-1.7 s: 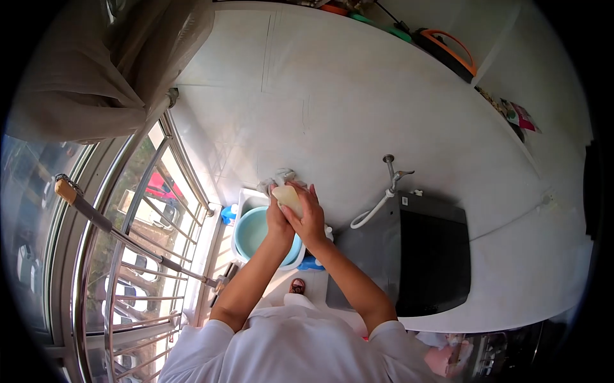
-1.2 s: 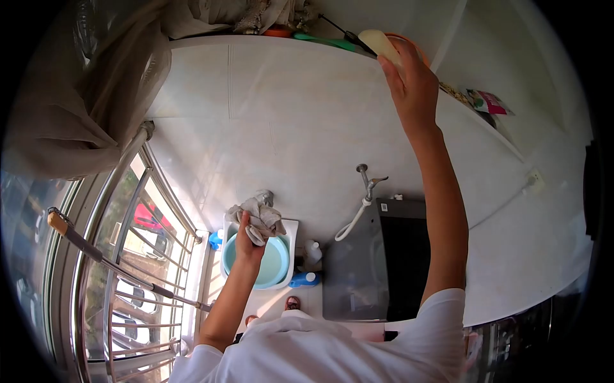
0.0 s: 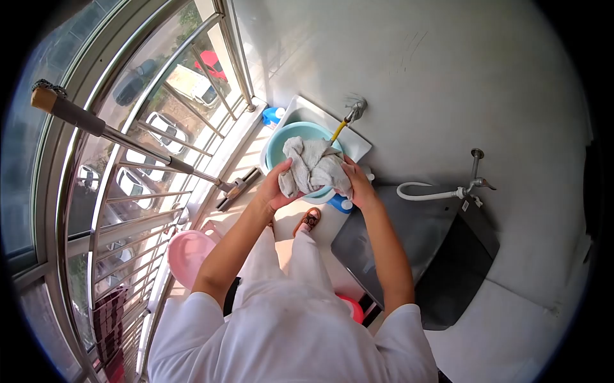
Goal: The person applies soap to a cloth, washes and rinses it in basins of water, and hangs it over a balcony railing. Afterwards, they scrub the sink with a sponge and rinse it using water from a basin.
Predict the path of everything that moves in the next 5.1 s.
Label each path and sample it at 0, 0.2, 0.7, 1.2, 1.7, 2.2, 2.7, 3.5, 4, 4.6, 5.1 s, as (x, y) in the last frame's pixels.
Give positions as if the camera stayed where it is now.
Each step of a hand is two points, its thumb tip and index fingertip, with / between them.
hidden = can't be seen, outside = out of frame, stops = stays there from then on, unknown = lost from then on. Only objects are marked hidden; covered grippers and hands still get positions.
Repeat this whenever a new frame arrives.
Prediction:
white cloth: (315, 167) (310, 153) (297, 170) (302, 160) (310, 161) (301, 152) (302, 154) (309, 154) (300, 154) (310, 158) (300, 146)
left hand: (286, 157)/(305, 155) (273, 168)/(286, 177) (303, 164)/(309, 166) (307, 154)/(313, 159) (313, 159)/(312, 165) (298, 157)/(299, 156) (282, 163)/(285, 165) (312, 157)/(317, 158) (301, 152)/(307, 154) (319, 162)/(316, 158) (295, 146)/(305, 150)
right hand: (343, 159)/(338, 152) (311, 157)/(316, 147) (310, 155)/(314, 159) (307, 163)/(310, 161) (325, 168)/(327, 167) (333, 160)/(326, 158) (330, 157)/(322, 153) (315, 168)/(327, 150) (309, 155)/(313, 150) (318, 143)/(310, 138) (289, 167)/(292, 163)

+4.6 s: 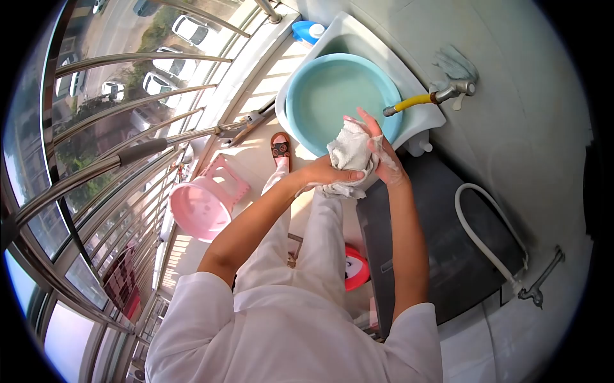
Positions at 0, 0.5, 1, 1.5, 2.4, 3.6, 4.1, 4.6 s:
white cloth: (350, 158) (336, 125) (333, 129) (334, 135) (327, 132) (325, 154) (329, 143) (338, 149)
left hand: (364, 174)/(362, 152) (326, 124)/(345, 128) (329, 122)/(338, 131) (324, 120)/(338, 120) (330, 122)/(340, 126) (323, 131)/(338, 133) (329, 123)/(332, 122) (333, 137)/(337, 140)
right hand: (372, 138)/(359, 114) (308, 170)/(314, 163) (322, 140)/(326, 136) (344, 112)/(349, 107) (344, 110)/(349, 107) (313, 178)/(314, 167) (326, 141)/(331, 133) (347, 120)/(351, 124)

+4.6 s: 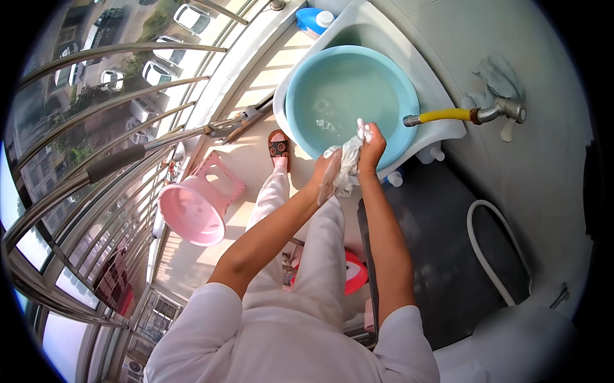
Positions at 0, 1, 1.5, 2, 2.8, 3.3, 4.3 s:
white cloth: (345, 161) (334, 99) (344, 96) (342, 93) (357, 132) (362, 142) (352, 117)
left hand: (340, 145)/(345, 149) (332, 107)/(341, 109) (345, 111)/(344, 112) (343, 105)/(351, 109) (353, 137)/(356, 135) (356, 172)/(359, 157) (351, 109)/(354, 111)
right hand: (359, 126)/(363, 131) (360, 114)/(368, 108) (357, 104)/(362, 98) (361, 108)/(363, 105) (376, 149)/(383, 130) (365, 120)/(361, 117) (339, 132)/(348, 131)

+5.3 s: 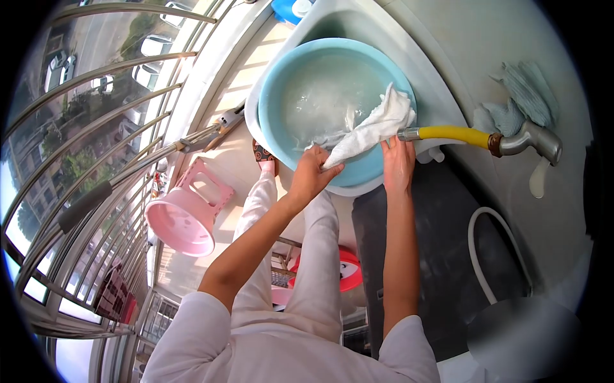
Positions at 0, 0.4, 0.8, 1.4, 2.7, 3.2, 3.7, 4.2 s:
white cloth: (372, 126) (343, 176) (331, 98) (343, 136) (332, 140) (335, 135) (345, 129) (337, 135)
left hand: (342, 169)/(334, 160) (376, 260)/(378, 213) (304, 174)/(301, 161) (329, 150)/(342, 156) (332, 111)/(347, 117) (335, 112)/(337, 119) (334, 112)/(316, 114) (345, 126)/(351, 127)
right hand: (402, 132)/(400, 117) (349, 224)/(378, 192) (350, 128)/(352, 108) (352, 169)/(364, 148) (328, 166)/(331, 148) (346, 121)/(347, 129) (355, 125)/(365, 109) (319, 156)/(329, 162)

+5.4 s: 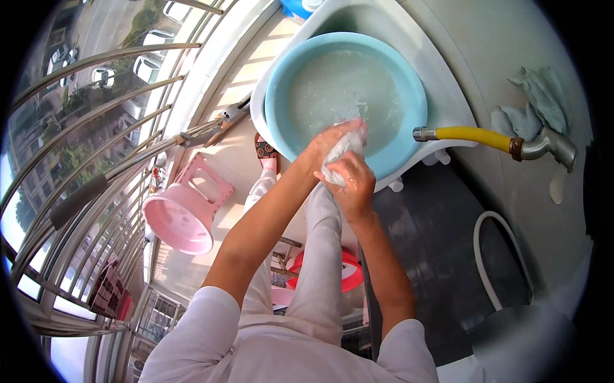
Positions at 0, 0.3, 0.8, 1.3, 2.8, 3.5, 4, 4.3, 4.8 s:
white cloth: (342, 153) (343, 143) (353, 119) (361, 160) (277, 116) (285, 105) (264, 129) (294, 112) (278, 101)
left hand: (358, 123)/(362, 128) (344, 114)/(346, 125) (345, 125)/(327, 128) (349, 149)/(373, 150) (286, 140)/(270, 125) (287, 131)/(272, 113) (282, 148)/(266, 133) (292, 136)/(278, 117) (285, 126)/(270, 114)
right hand: (323, 168)/(333, 167) (352, 126)/(353, 134) (363, 127)/(371, 116) (394, 156)/(378, 139) (422, 128)/(431, 118) (412, 113)/(422, 116) (415, 108)/(426, 105) (412, 112)/(423, 115) (410, 110)/(421, 117)

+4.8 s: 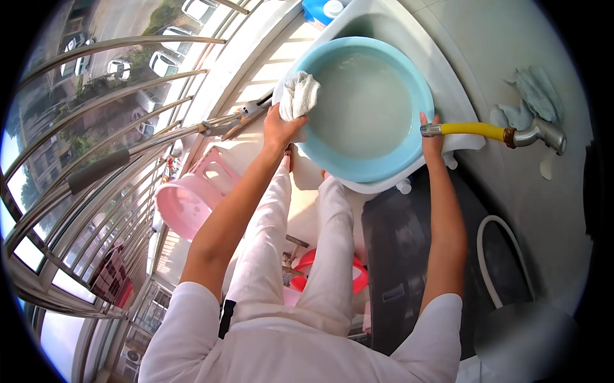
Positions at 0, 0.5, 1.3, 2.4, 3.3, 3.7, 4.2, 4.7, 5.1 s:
white cloth: (299, 96) (322, 147) (315, 147) (362, 127) (356, 150) (364, 130) (394, 163) (305, 155) (297, 161)
light blue plastic basin: (360, 109) (365, 115) (374, 128) (373, 128) (373, 129) (374, 129) (374, 130) (376, 134) (383, 157)
left hand: (305, 119)/(291, 108) (329, 162)/(323, 152) (323, 168)/(317, 158) (352, 144)/(355, 122) (340, 170)/(346, 144) (365, 159)/(360, 139) (381, 186)/(382, 166) (313, 159)/(311, 154) (308, 164)/(307, 157)
right hand: (420, 113)/(430, 121) (430, 125)/(434, 125) (438, 137)/(444, 140) (438, 137)/(444, 140) (438, 138)/(444, 140) (437, 139)/(444, 142) (438, 139)/(443, 139) (442, 139)/(453, 127) (449, 160)/(457, 154)

